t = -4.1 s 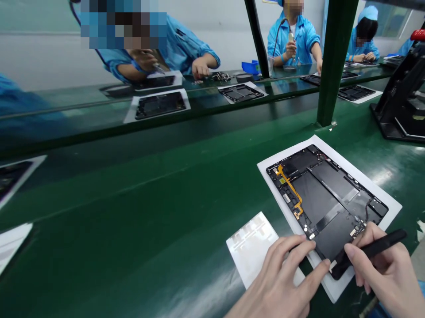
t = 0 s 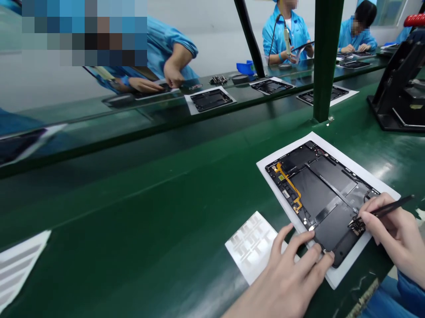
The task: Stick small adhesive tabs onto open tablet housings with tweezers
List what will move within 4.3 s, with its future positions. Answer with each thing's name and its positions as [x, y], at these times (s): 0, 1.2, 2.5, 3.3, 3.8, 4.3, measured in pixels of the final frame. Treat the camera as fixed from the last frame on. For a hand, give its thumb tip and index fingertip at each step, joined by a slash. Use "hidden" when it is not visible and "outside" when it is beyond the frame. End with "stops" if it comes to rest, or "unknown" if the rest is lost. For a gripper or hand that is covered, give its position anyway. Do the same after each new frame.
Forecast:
black tweezers: [384, 210] [361, 224] [379, 207] [371, 205] [362, 194] [353, 184]
open black tablet housing on white paper: [325, 197] [325, 197] [325, 197] [319, 199] [234, 134] [135, 152]
left hand: [312, 277]/[335, 262] [315, 268]/[333, 259] [323, 287]/[335, 265] [277, 158]/[274, 158] [170, 120]/[174, 121] [216, 215]/[225, 200]
right hand: [366, 212]/[366, 218] [344, 227]/[344, 239] [359, 210]/[359, 220] [360, 207]/[357, 213] unknown

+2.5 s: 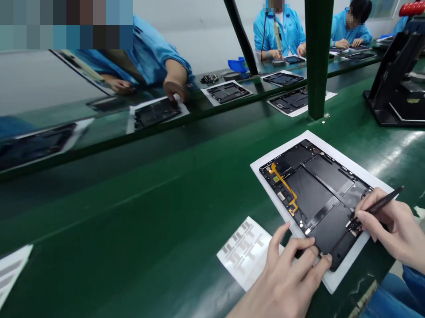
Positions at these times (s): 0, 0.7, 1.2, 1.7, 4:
black tweezers: [377, 207] [369, 205] [359, 193] [350, 183] [360, 194]
open black tablet housing on white paper: [320, 196] [316, 198] [225, 135] [111, 159] [111, 159]
left hand: [320, 290]/[333, 267] [272, 158]/[269, 158] [154, 122]/[158, 122] [207, 221]/[217, 205] [274, 260]/[274, 222]

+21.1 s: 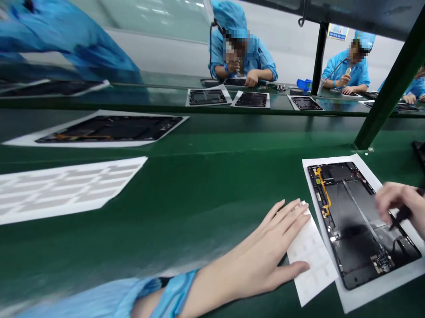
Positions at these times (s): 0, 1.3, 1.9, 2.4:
black tweezers: [405, 212] [308, 206] [349, 201] [414, 274]
left hand: [307, 266]/[312, 219] [303, 265]/[301, 231] [301, 250]/[298, 233] outside
right hand: [394, 191]/[384, 223] [295, 208]/[302, 218] [328, 204]/[338, 217] [382, 260]/[386, 291]

